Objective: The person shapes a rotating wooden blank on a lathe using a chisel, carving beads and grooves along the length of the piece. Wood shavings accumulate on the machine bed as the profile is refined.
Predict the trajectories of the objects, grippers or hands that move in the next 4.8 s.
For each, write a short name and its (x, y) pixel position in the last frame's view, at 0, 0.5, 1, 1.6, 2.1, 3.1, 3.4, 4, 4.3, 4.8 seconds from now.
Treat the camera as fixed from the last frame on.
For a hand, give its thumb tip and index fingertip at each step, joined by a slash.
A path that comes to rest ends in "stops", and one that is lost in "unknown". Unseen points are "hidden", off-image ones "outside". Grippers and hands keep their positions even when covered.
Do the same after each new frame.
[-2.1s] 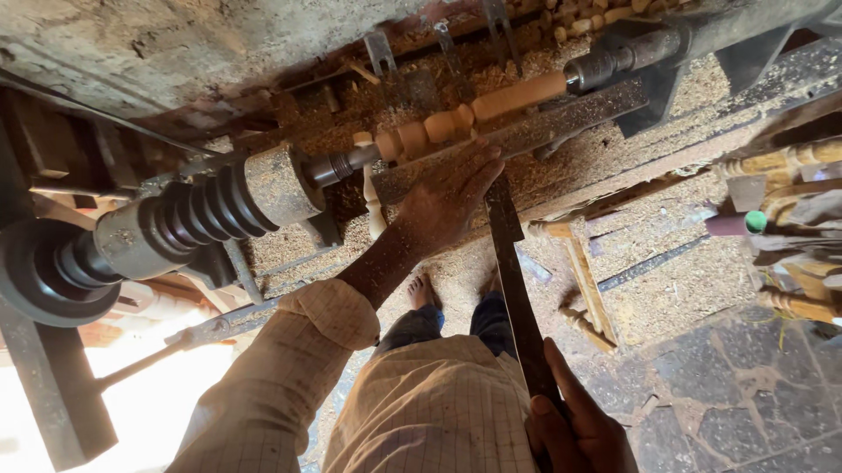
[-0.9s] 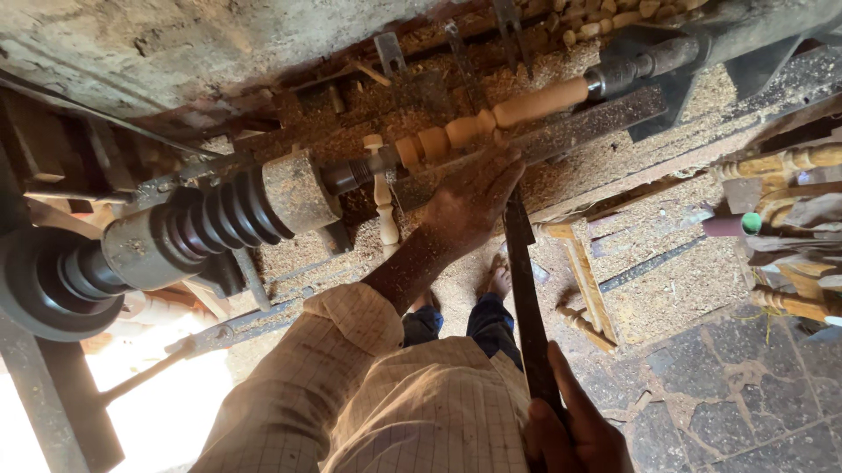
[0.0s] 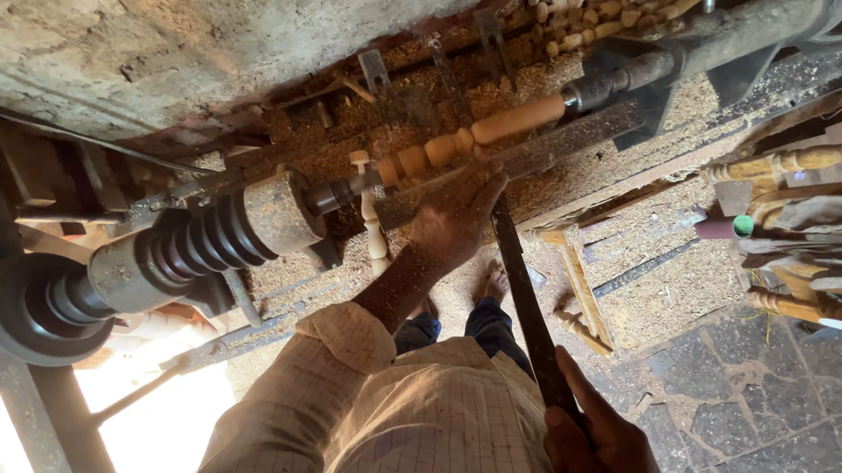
long dark metal chisel: (525, 300) (551, 296) (549, 292) (590, 264) (611, 245) (605, 259) (566, 275) (547, 297) (549, 303) (601, 262)
left hand: (485, 187)/(502, 180) (496, 183)/(507, 180) (482, 185)/(505, 171) (492, 180)/(505, 159) (495, 183)/(493, 160) (489, 177)/(496, 164) (480, 177)/(494, 162) (477, 182)/(495, 169) (484, 186)/(506, 171) (496, 192)/(498, 170)
right hand: (552, 417)/(563, 360) (598, 403)/(593, 349) (596, 396)/(595, 337) (676, 349)/(657, 306) (707, 301)/(693, 286) (697, 330)/(687, 297) (646, 362)/(645, 310) (587, 405)/(596, 345) (588, 409)/(600, 356) (662, 327)/(650, 281)

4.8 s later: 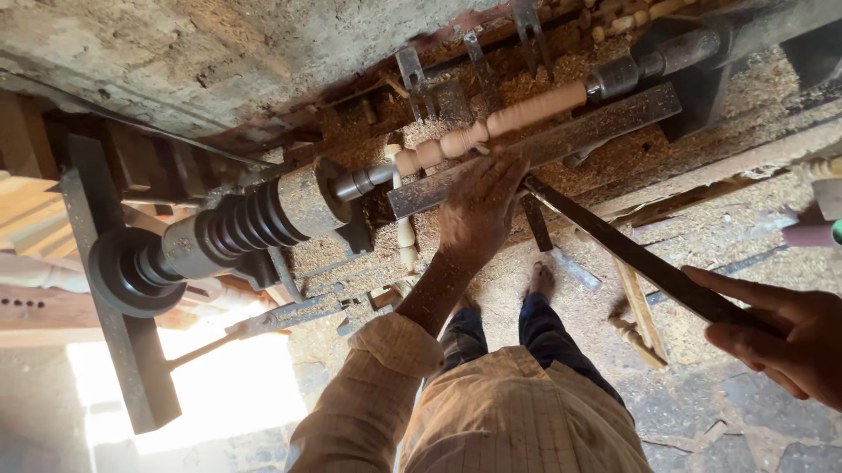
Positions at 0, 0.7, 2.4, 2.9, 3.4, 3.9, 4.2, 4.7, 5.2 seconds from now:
long dark metal chisel: (641, 260) (652, 243) hidden hidden (647, 210) (641, 254) (669, 241) (655, 265) (650, 277)
left hand: (526, 184)/(527, 161) (546, 186)/(540, 152) (480, 377)/(469, 385) outside/(438, 430) (457, 314)/(407, 282) (555, 185)/(563, 147) (572, 171)/(571, 147) (589, 165)/(617, 143) (604, 168)/(624, 153)
right hand: (714, 337)/(707, 286) (737, 317)/(725, 269) unknown

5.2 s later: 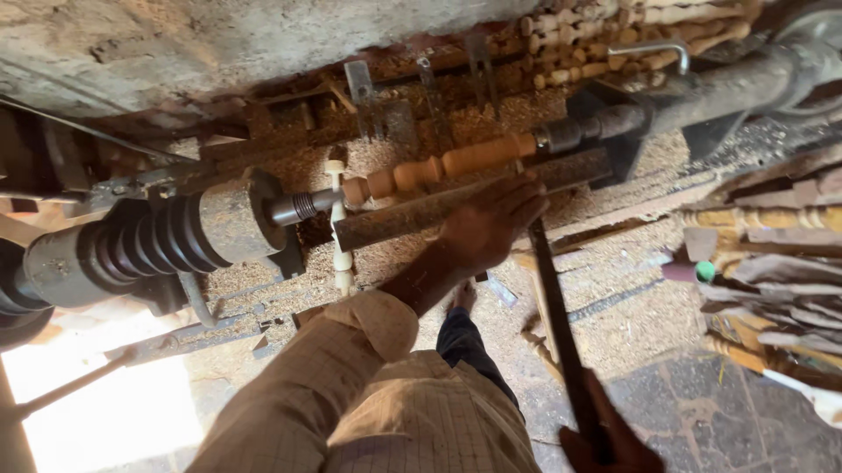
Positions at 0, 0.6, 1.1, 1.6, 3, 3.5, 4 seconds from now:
long dark metal chisel: (555, 310) (653, 244) (564, 323) (563, 319) (553, 307) (562, 211) (550, 310)
left hand: (526, 211)/(543, 201) (531, 209)/(527, 188) (524, 223)/(545, 199) (537, 213)/(555, 192) (525, 213)/(537, 199) (527, 183)/(537, 171) (510, 201)/(525, 182)
right hand: (562, 428)/(593, 374) (725, 307)/(705, 267) (589, 439)/(615, 395) (572, 437)/(603, 391) (571, 420)/(600, 376) unknown

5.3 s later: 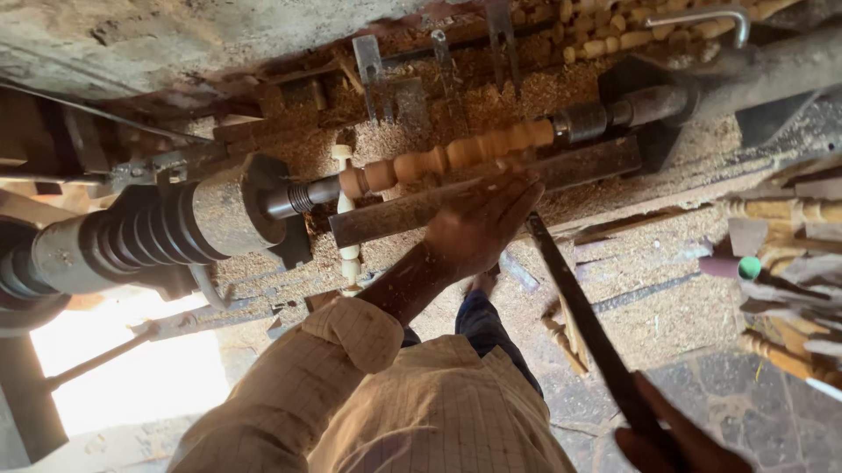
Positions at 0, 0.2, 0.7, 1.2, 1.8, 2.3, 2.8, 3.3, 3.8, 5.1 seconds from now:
long dark metal chisel: (579, 309) (544, 315) (610, 311) (677, 229) (556, 311) (626, 299) (636, 291) (578, 310) (615, 305) hidden
left hand: (523, 196)/(539, 184) (518, 199)/(542, 187) (536, 195)/(552, 185) (527, 184)/(535, 169) (547, 205)/(565, 184) (561, 196)/(567, 183) (559, 181)/(573, 173) (554, 193)/(570, 180) (558, 188)/(569, 178) (450, 319)/(448, 318)
right hand: (623, 435)/(643, 380) (537, 437)/(572, 390) (654, 439)/(674, 372) (751, 357)/(739, 299) (544, 427)/(587, 385) (676, 431)/(698, 370) (686, 412)/(704, 350) (574, 424)/(615, 377) (645, 422)/(672, 366) (685, 403)/(682, 380)

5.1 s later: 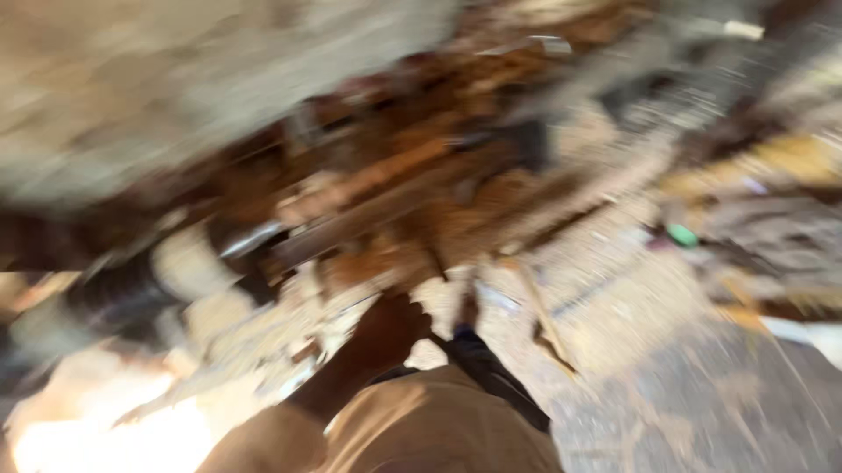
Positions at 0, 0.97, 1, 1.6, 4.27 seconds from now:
long dark metal chisel: hidden (515, 270) (519, 267) (489, 293) (567, 232)
left hand: (422, 331)/(421, 330) (439, 216)/(443, 195) (441, 215)/(441, 194) (428, 206)/(441, 194) (472, 187)/(476, 171)
right hand: (664, 367)/(657, 347) (592, 351)/(588, 309) (602, 340)/(595, 300) (545, 390)/(555, 347) (599, 298)/(604, 253)

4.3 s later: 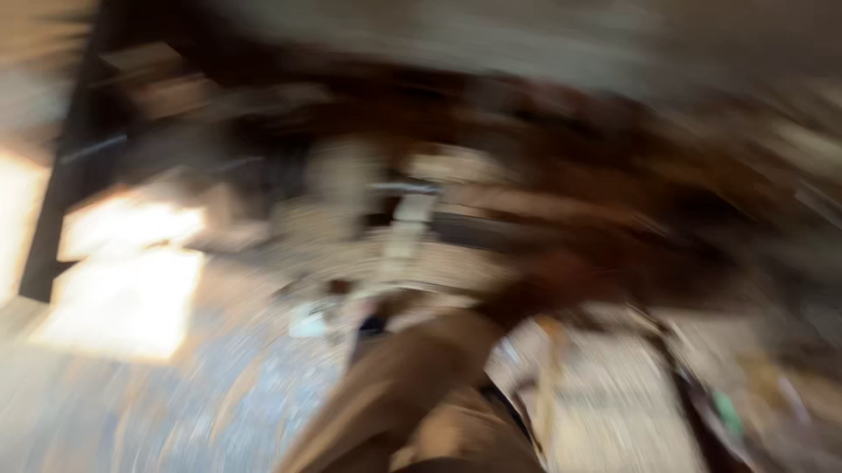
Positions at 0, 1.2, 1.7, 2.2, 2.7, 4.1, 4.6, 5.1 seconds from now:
long dark metal chisel: (684, 381) (703, 372) (614, 389) (581, 395) (634, 403) (592, 389) (654, 382) (666, 387)
left hand: (624, 277)/(642, 267) (624, 264)/(643, 259) (626, 274)/(646, 268) (624, 286)/(650, 272) (628, 275)/(651, 271) (611, 285)/(622, 279) (596, 268)/(610, 262) (617, 274)/(628, 264)
right hand: (663, 454)/(690, 415) outside/(734, 460) outside outside/(583, 466) outside outside/(572, 462) outside outside

